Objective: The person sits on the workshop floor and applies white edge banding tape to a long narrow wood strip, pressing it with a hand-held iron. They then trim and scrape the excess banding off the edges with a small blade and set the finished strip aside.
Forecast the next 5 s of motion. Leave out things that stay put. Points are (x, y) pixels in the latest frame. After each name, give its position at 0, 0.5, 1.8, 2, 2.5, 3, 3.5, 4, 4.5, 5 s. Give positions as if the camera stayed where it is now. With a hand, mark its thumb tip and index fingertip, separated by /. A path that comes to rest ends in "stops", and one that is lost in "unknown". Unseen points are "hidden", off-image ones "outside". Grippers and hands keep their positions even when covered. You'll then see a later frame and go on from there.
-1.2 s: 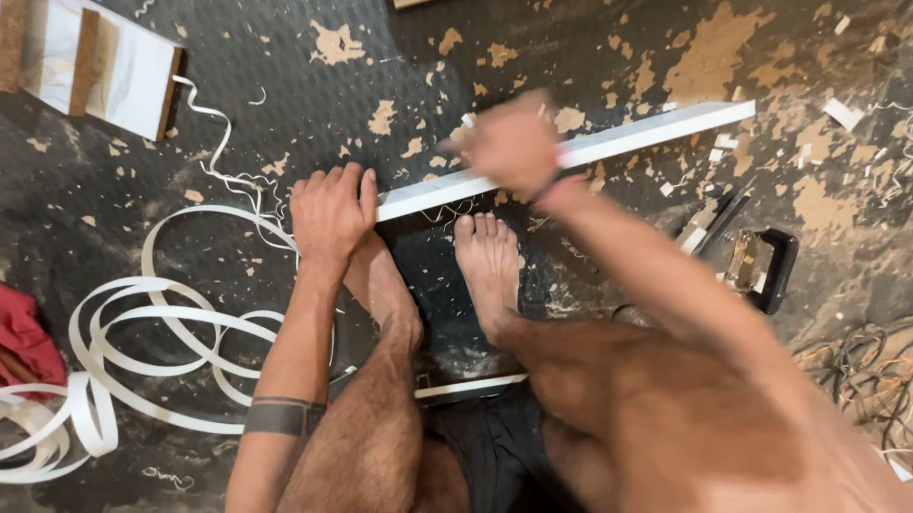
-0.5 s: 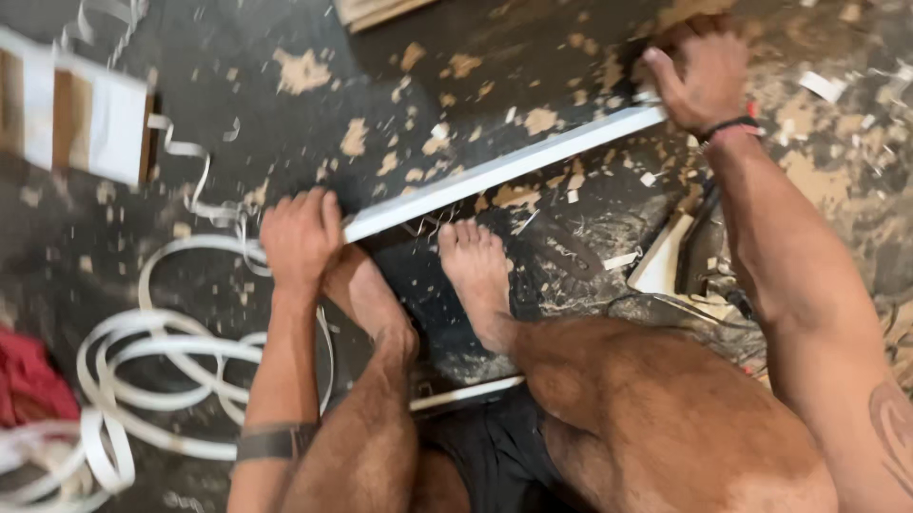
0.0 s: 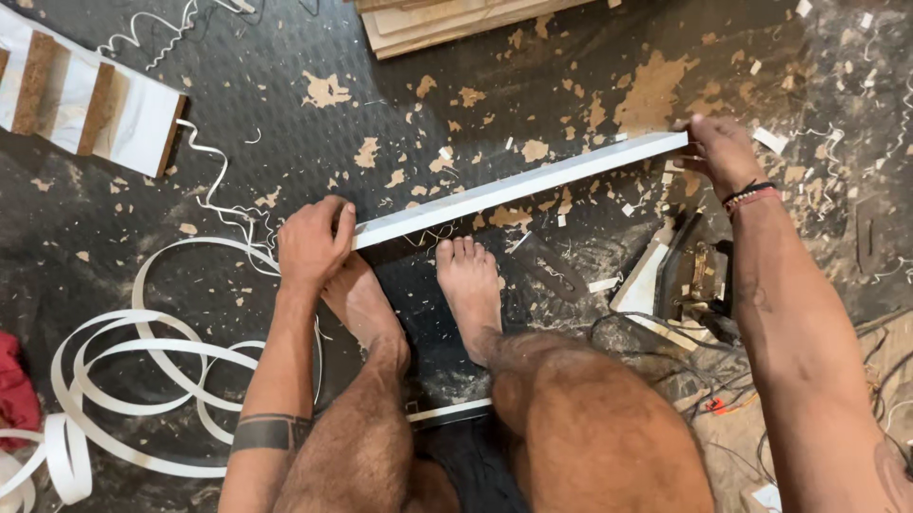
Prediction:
long white marble-patterned wood strip: (506, 190) (509, 190) (434, 104) (391, 210) (398, 235) (355, 233) (354, 235) (346, 234) (324, 229) (325, 232)
dark flat scraper blade: (549, 265) (549, 265) (549, 265) (549, 265) (536, 262) (569, 216) (563, 196) (565, 205) (556, 217) (560, 222)
left hand: (352, 204)/(346, 206) (352, 204)/(345, 209) (224, 237)/(204, 136) (207, 226)/(163, 177) (192, 266)/(152, 247) (129, 258)/(81, 236) (128, 262)/(78, 240) (124, 257)/(65, 234) (86, 234)/(21, 207) (92, 228)/(34, 200)
right hand: (691, 106)/(674, 120) (701, 129)/(702, 128) (493, 166)/(479, 117) (450, 223)/(426, 180) (527, 274)/(550, 246) (575, 207)/(579, 186) (569, 186)/(562, 171) (557, 191)/(551, 183) (550, 202)/(541, 195) (560, 212)/(551, 201)

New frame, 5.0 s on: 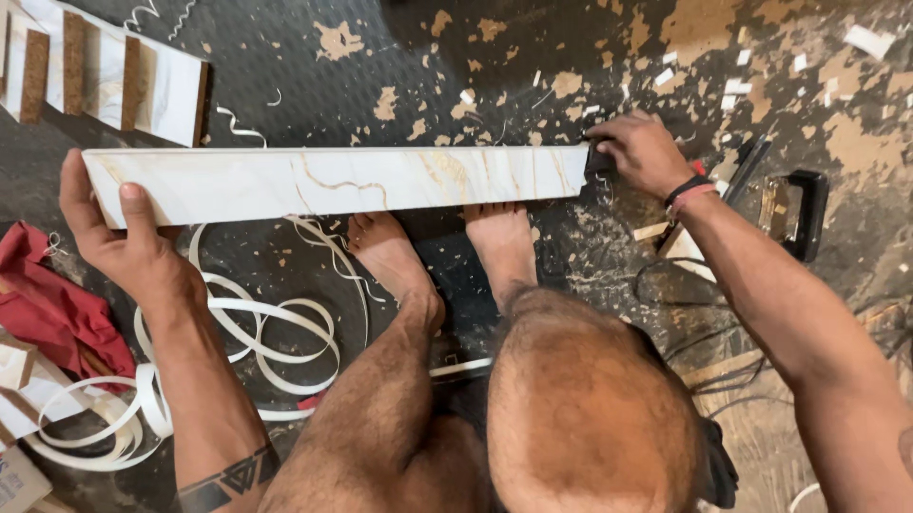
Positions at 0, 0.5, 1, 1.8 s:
long white marble-patterned wood strip: (349, 181) (356, 188) (336, 175) (339, 211)
dark flat scraper blade: (601, 157) (602, 160) (584, 130) (656, 193)
left hand: (134, 185)/(82, 162) (142, 199)/(92, 176) (112, 174)/(49, 146) (131, 196)/(78, 164)
right hand: (599, 145)/(589, 134) (598, 142)/(591, 133) (593, 146)/(583, 144) (571, 201)/(564, 196)

